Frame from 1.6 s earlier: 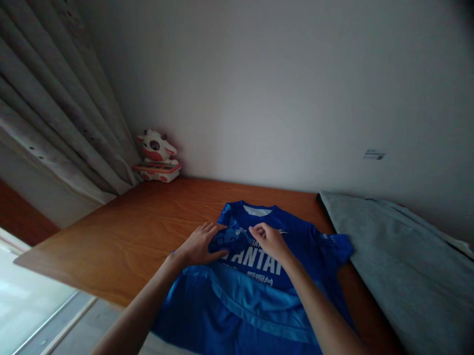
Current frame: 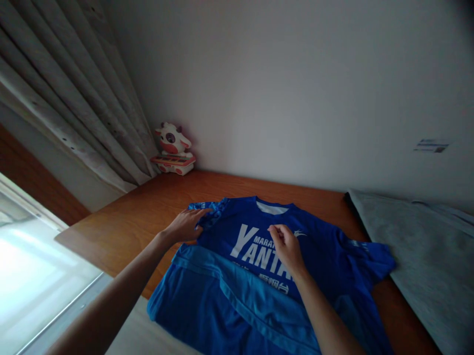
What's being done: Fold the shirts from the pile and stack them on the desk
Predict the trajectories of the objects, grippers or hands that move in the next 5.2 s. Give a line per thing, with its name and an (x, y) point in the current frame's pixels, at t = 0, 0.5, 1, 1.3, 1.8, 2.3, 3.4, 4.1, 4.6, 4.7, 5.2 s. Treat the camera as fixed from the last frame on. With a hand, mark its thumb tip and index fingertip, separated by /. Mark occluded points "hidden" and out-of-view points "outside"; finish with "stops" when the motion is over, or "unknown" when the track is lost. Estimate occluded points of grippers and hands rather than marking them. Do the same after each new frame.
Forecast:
blue marathon T-shirt: (261, 274) (262, 274) (260, 271) (248, 264) (237, 254) stops
left hand: (200, 227)/(211, 211) (221, 218)/(222, 208) (223, 212)/(221, 202) (215, 210)/(215, 201) (229, 210)/(229, 200) (300, 265)/(298, 238) (300, 256)/(293, 232) (277, 214)/(274, 220) (273, 213)/(268, 217) (273, 223)/(268, 225) (277, 228)/(278, 223)
right hand: (270, 226)/(269, 232) (268, 227)/(267, 234) (278, 228)/(281, 223) (266, 225)/(274, 216) (321, 247)/(309, 236) (343, 249)/(348, 258) (347, 246)/(357, 247) (293, 238)/(292, 221) (302, 275)/(300, 277) (306, 286)/(304, 289) (329, 270)/(322, 256)

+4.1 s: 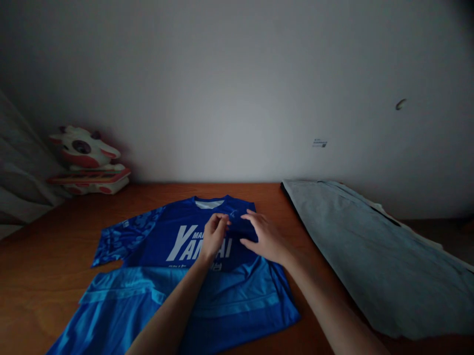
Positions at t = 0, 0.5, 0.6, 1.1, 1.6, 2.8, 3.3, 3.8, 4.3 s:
blue marathon T-shirt: (191, 268) (193, 271) (194, 273) (193, 271) (193, 269) (195, 270) (201, 270) stops
left hand: (228, 216)/(228, 222) (224, 217)/(222, 221) (225, 226)/(222, 229) (232, 229)/(233, 223) (232, 238)/(239, 229) (243, 211)/(239, 207) (244, 201)/(238, 207) (236, 225)/(234, 218) (227, 224)/(230, 219)
right hand: (246, 234)/(243, 220) (256, 266)/(255, 268) (259, 275)/(258, 279) (276, 252)/(270, 242) (277, 255)/(268, 249) (275, 252)/(272, 245) (279, 250)/(275, 248) (279, 250)/(273, 246) (278, 251)/(270, 246)

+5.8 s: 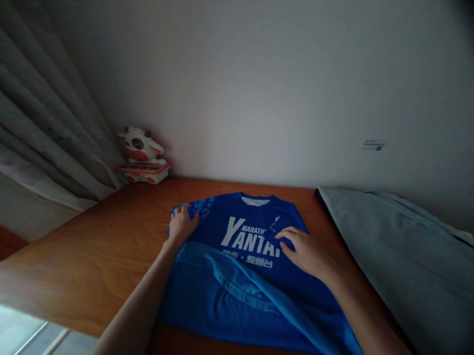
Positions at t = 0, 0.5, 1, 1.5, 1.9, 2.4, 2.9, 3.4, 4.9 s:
left hand: (197, 213)/(192, 207) (181, 209)/(178, 209) (185, 211)/(182, 211) (212, 234)/(220, 219) (193, 236)/(202, 222) (196, 232)/(203, 217) (206, 237)/(214, 231) (213, 243)/(218, 243) (204, 237)/(216, 227)
right hand: (282, 242)/(273, 240) (203, 256)/(206, 246) (205, 251)/(198, 263) (221, 235)/(215, 238) (219, 230)/(223, 229) (220, 217)/(223, 220) (237, 213)/(232, 213) (242, 215)/(238, 216) (232, 221)/(230, 218)

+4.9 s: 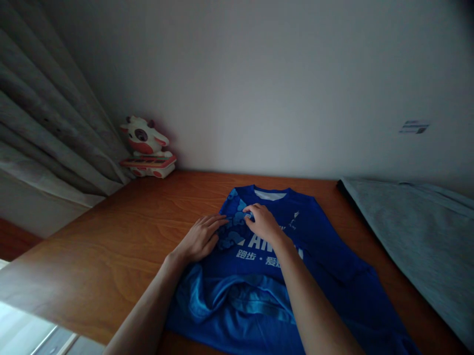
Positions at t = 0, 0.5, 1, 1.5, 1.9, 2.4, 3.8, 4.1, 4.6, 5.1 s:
blue marathon T-shirt: (263, 264) (268, 261) (265, 262) (265, 260) (263, 259) (267, 254) (278, 259) (275, 259) (274, 265) (285, 286)
left hand: (217, 234)/(230, 223) (235, 205)/(238, 199) (245, 215)/(246, 203) (250, 222)/(248, 207) (251, 221)/(248, 206) (251, 211)/(251, 202) (186, 294)/(179, 266) (185, 291)/(178, 265) (173, 291)/(173, 268) (175, 339)/(190, 309)
right hand: (247, 217)/(243, 213) (222, 244)/(226, 245) (245, 235)/(244, 237) (263, 215)/(261, 220) (292, 229)/(295, 218) (294, 225)/(299, 212) outside/(401, 316) outside/(399, 316) outside/(409, 344) outside

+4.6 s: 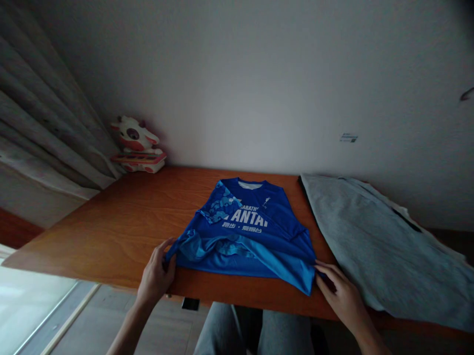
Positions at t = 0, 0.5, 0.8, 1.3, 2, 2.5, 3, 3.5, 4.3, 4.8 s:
blue marathon T-shirt: (243, 233) (250, 244) (252, 246) (250, 246) (250, 245) (252, 233) (252, 219) (253, 216) (251, 224) (247, 244)
left hand: (174, 253)/(172, 240) (177, 279)/(187, 261) (184, 266)/(192, 263) unknown
right hand: (319, 274)/(314, 268) (335, 305)/(325, 281) (337, 307)/(320, 292) (316, 255)/(314, 243) (312, 262)/(309, 261) (320, 202)/(320, 209) (306, 185)/(307, 186) (312, 233)/(313, 228) (327, 262)/(322, 257) (322, 273)/(319, 272)

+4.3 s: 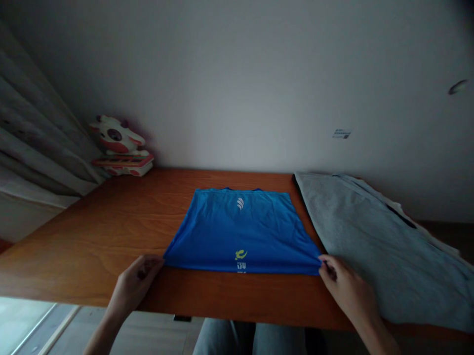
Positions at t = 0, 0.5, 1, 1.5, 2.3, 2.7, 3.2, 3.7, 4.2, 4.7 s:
blue marathon T-shirt: (241, 232) (237, 254) (238, 255) (239, 252) (240, 254) (308, 244) (405, 248) (386, 244) stops
left hand: (163, 264)/(159, 264) (155, 278)/(157, 271) (197, 249)/(194, 227) (214, 212)/(210, 202) (205, 205)/(204, 205) (254, 161)/(251, 162) (355, 198)/(354, 192) (219, 227)/(221, 219) (201, 262)/(200, 242) (201, 260)/(200, 243)
right hand: (324, 267)/(319, 261) (319, 280)/(316, 278) (283, 240)/(288, 228) (271, 216)/(276, 207) (282, 219)/(281, 217) (355, 245)/(355, 241) (439, 263)/(450, 262) (295, 238)/(293, 230) (270, 268)/(274, 251) (271, 267)/(274, 252)

